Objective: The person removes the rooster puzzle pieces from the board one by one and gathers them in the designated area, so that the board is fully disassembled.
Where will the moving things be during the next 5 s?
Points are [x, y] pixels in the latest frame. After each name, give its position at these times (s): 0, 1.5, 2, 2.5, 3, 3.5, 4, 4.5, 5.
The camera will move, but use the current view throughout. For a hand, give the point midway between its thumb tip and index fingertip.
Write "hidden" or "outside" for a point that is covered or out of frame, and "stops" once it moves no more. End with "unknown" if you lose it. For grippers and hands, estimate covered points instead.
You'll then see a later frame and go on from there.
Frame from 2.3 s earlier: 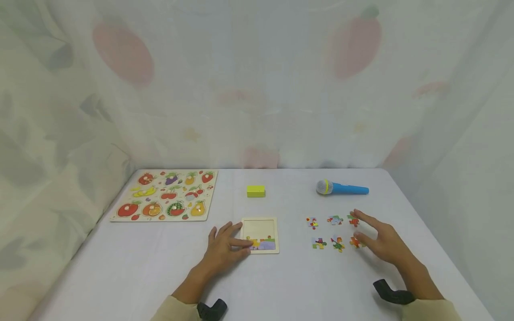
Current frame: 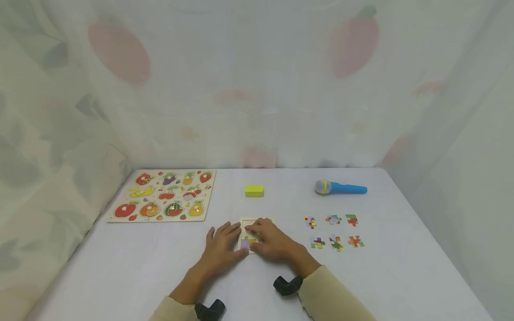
purple and yellow corner jigsaw piece: [246, 243] [246, 243] [246, 243] [247, 242] [248, 237] [266, 229] [298, 240] [315, 267] [319, 269]
right hand: [242, 238] [239, 243] [240, 240] [240, 240] [244, 232] [261, 225] [291, 236] [309, 263] [312, 263]

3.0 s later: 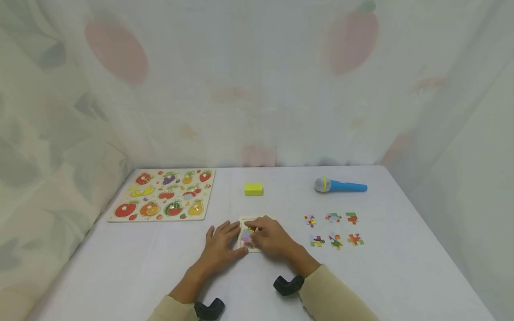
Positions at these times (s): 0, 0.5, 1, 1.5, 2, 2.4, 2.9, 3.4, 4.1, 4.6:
purple and yellow corner jigsaw piece: [247, 236] [265, 228] [297, 238] [314, 265] [318, 268] stops
right hand: [243, 231] [260, 224] [290, 235] [308, 261] [311, 261] [304, 246] [279, 234] [252, 230] [249, 240] [249, 243]

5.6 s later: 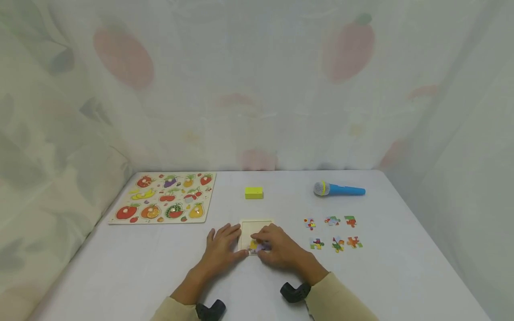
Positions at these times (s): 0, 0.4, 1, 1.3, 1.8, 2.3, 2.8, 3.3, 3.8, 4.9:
yellow and purple edge jigsaw piece: [256, 246] [263, 238] [304, 243] [322, 248] [342, 263] [343, 267] stops
right hand: [249, 246] [257, 239] [298, 244] [317, 251] [335, 262] [337, 264] [334, 244] [316, 233] [281, 228] [259, 245]

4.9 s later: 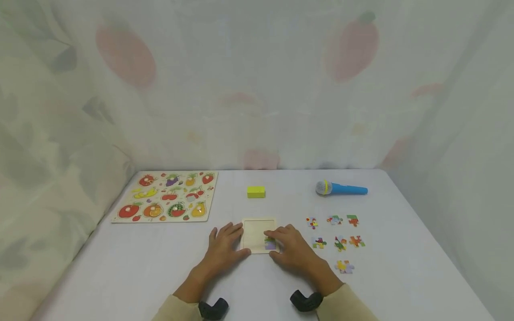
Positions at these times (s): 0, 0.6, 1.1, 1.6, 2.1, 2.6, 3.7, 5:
purple and green corner jigsaw piece: [271, 243] [271, 244] [270, 246] [271, 245] [271, 243] [272, 237] [341, 246] hidden
right hand: [261, 244] [259, 245] [259, 249] [261, 247] [261, 243] [264, 237] [334, 248] unknown

